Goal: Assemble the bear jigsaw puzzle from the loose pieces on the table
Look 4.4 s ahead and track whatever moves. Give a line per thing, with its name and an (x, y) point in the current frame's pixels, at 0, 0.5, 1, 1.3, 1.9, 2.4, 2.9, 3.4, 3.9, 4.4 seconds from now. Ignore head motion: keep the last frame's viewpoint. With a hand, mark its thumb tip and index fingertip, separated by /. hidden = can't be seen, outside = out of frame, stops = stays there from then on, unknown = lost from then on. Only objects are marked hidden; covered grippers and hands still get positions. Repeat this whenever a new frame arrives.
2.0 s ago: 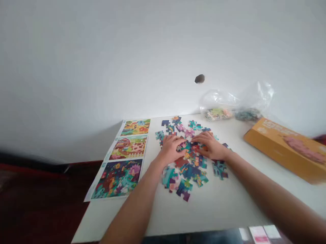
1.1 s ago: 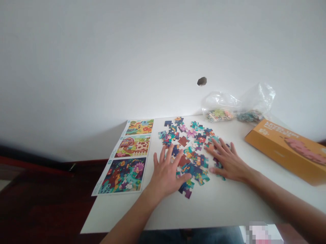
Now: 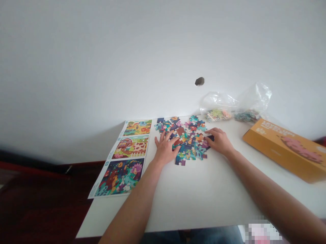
left hand: (178, 146)/(179, 139) (179, 145)/(182, 140) (179, 145)/(180, 138) (179, 145)/(177, 136) (178, 145)/(180, 138) (178, 146)/(181, 140) (179, 146)/(180, 138) (178, 145)/(174, 139) (175, 145)/(176, 140) (169, 145)/(171, 137)
right hand: (206, 136)/(205, 133) (195, 150)/(193, 144) (198, 142)/(195, 139) (194, 149)/(191, 142) (196, 145)/(193, 142) (199, 142)/(197, 140) (195, 150)/(191, 143) (194, 157)/(189, 149) (195, 155)/(188, 148) (199, 144)/(196, 138)

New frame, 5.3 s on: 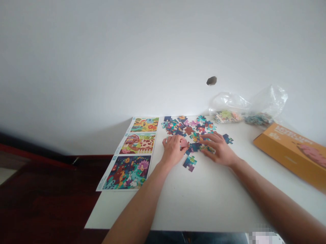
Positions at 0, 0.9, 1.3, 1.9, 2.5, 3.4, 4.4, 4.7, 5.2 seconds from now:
brown puzzle piece with teal corner: hidden (202, 178) (196, 176) (194, 175) (196, 174) (196, 174) (195, 188) (192, 182) (192, 184)
navy and brown puzzle piece: hidden hidden hidden (168, 137) (174, 135) (194, 170) (196, 182) (195, 173) (193, 161)
left hand: (185, 147)/(183, 142) (189, 148)/(189, 151) (172, 138)/(171, 132) (171, 138)/(169, 134) (176, 136)/(177, 133) (183, 149)/(188, 147) (188, 154)/(193, 150) (187, 152)/(192, 152) (188, 160)/(193, 158)
right hand: (203, 151)/(198, 144) (199, 171)/(200, 163) (193, 170)/(192, 157) (196, 178)/(190, 157) (198, 155)/(192, 151) (198, 172)/(202, 171) (200, 199)/(197, 182) (196, 178)/(195, 173) (195, 185)/(192, 180)

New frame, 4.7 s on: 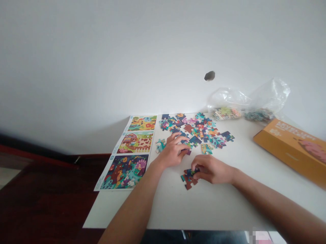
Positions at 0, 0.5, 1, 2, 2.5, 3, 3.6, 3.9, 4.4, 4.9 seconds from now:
navy and brown puzzle piece: (193, 173) (190, 160) stops
blue and orange puzzle piece: hidden hidden hidden (214, 130) (219, 129) (220, 130) (194, 166) (192, 165) (192, 166) (194, 173)
left hand: (185, 150)/(190, 151) (186, 159)/(191, 156) (187, 162)/(192, 155) (185, 153)/(187, 153) (188, 162)/(191, 157) (186, 157)/(184, 157) (181, 152)/(188, 154) (184, 157)/(189, 155) stops
right hand: (194, 177)/(193, 172) (193, 184)/(190, 179) (209, 136)/(208, 129) (212, 134)/(215, 135) (216, 132)/(219, 125) (218, 131)/(217, 129) (196, 163)/(196, 162) (200, 166)/(195, 159) (196, 174)/(194, 162) (198, 182)/(195, 170)

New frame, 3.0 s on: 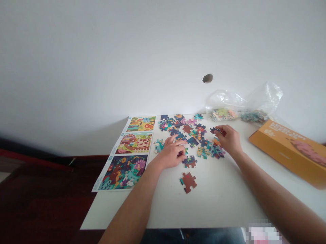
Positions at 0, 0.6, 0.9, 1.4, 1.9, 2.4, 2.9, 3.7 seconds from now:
blue and orange puzzle piece: (218, 131) (192, 166) (190, 165) (190, 166) (192, 173) (191, 172) (200, 176) (198, 172)
left hand: (185, 157)/(183, 157) (180, 152)/(187, 153) (183, 157)/(188, 155) (182, 157)/(189, 155) (183, 157)/(189, 156) (186, 160)/(189, 156) stops
right hand: (215, 131)/(215, 129) (195, 163)/(194, 161) (198, 166)/(194, 159) (195, 174)/(192, 161) (196, 181)/(194, 169) (196, 181)/(191, 168) (207, 181)/(203, 170) (205, 177)/(200, 172)

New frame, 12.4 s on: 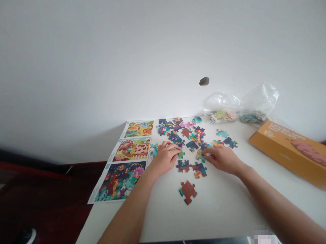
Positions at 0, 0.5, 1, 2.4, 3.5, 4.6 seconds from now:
reddish-brown puzzle piece: (185, 132) (185, 132) (185, 132) (191, 131) (196, 144) (195, 151)
left hand: (177, 155)/(183, 154) (178, 154)/(183, 151) (175, 157)/(181, 149) (180, 150)/(188, 143) (178, 152)/(183, 149) (181, 165)/(182, 159)
right hand: (207, 156)/(203, 154) (208, 153)/(203, 152) (204, 156)/(200, 154) (207, 149)/(193, 137) (199, 149)/(193, 142) (199, 151)/(196, 147)

